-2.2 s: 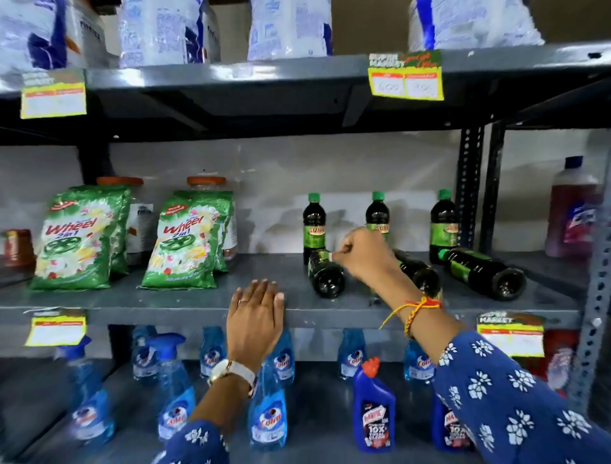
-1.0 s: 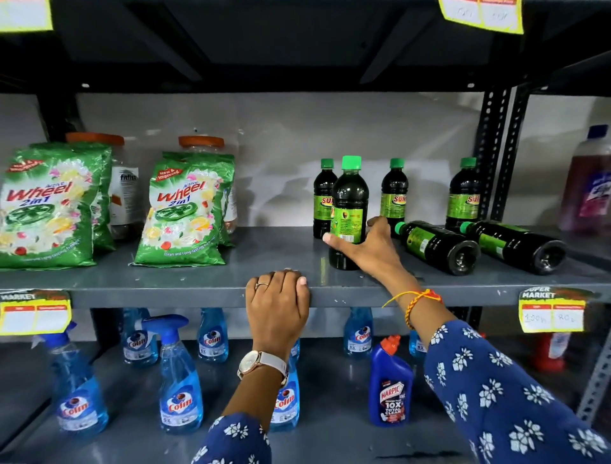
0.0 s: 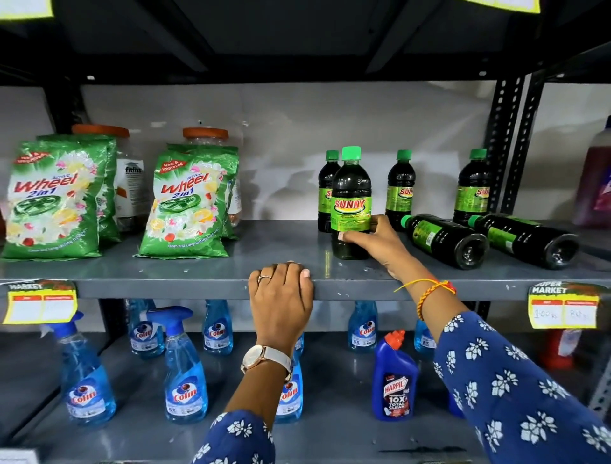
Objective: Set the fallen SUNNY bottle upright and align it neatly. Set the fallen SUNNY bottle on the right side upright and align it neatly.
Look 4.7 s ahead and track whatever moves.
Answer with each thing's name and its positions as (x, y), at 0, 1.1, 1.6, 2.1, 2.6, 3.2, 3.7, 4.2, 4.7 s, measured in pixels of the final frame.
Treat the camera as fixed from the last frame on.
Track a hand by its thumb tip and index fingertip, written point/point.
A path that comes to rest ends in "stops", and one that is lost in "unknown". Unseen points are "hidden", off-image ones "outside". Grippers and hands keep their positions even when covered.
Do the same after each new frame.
dark SUNNY bottle with green cap: (445, 240) (445, 240) (432, 242) (438, 206) (430, 205) (431, 206) (437, 207) (454, 212) (461, 212)
left hand: (299, 269)/(296, 277) (302, 273)/(297, 281) (444, 272)/(433, 279) (438, 276)/(425, 270) (438, 275)/(426, 269) (438, 275)/(426, 269) (437, 276)/(422, 275) stops
right hand: (338, 236)/(358, 223) (349, 244)/(375, 223) (420, 229)/(441, 214) (433, 212)/(458, 209) (424, 237)/(448, 215) (421, 236)/(445, 214) (432, 240)/(441, 223) (450, 249)/(454, 230) (459, 243)/(464, 223)

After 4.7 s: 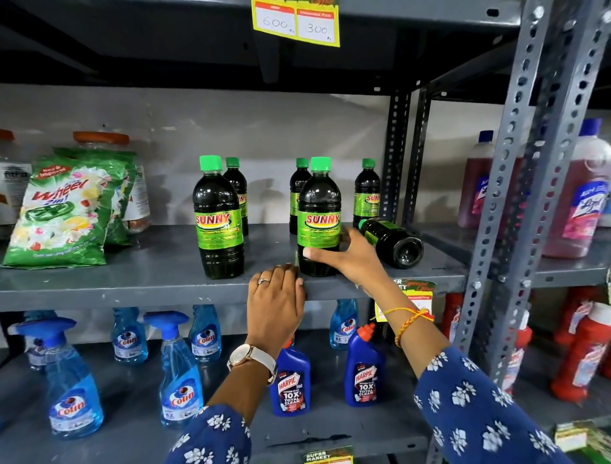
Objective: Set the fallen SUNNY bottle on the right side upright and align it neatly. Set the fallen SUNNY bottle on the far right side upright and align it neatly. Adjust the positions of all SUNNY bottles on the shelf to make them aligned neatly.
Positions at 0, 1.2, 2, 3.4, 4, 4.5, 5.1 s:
dark SUNNY bottle with green cap: (390, 242) (389, 210) (388, 209) (406, 217) stops
left hand: (297, 278)/(292, 277) (383, 270)/(379, 276) (382, 271)/(376, 273) (385, 273)/(375, 276) (326, 250)/(311, 223) (248, 249)/(203, 251) (247, 246)/(201, 251)
right hand: (306, 248)/(324, 228) (370, 224)/(395, 206) (375, 231)/(389, 216) (392, 247)/(402, 234) (374, 251)/(422, 193) (300, 260)/(310, 243) (299, 258)/(311, 246)

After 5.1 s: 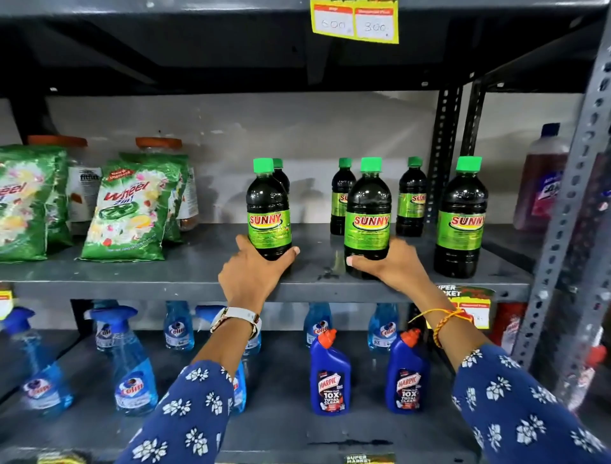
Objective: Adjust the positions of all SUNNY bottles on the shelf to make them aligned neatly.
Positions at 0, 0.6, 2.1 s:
left hand: (294, 246)/(250, 250) (325, 246)/(268, 213) (391, 255)/(342, 239)
right hand: (346, 259)/(357, 248) (437, 233)/(474, 209) (442, 265)/(454, 249)

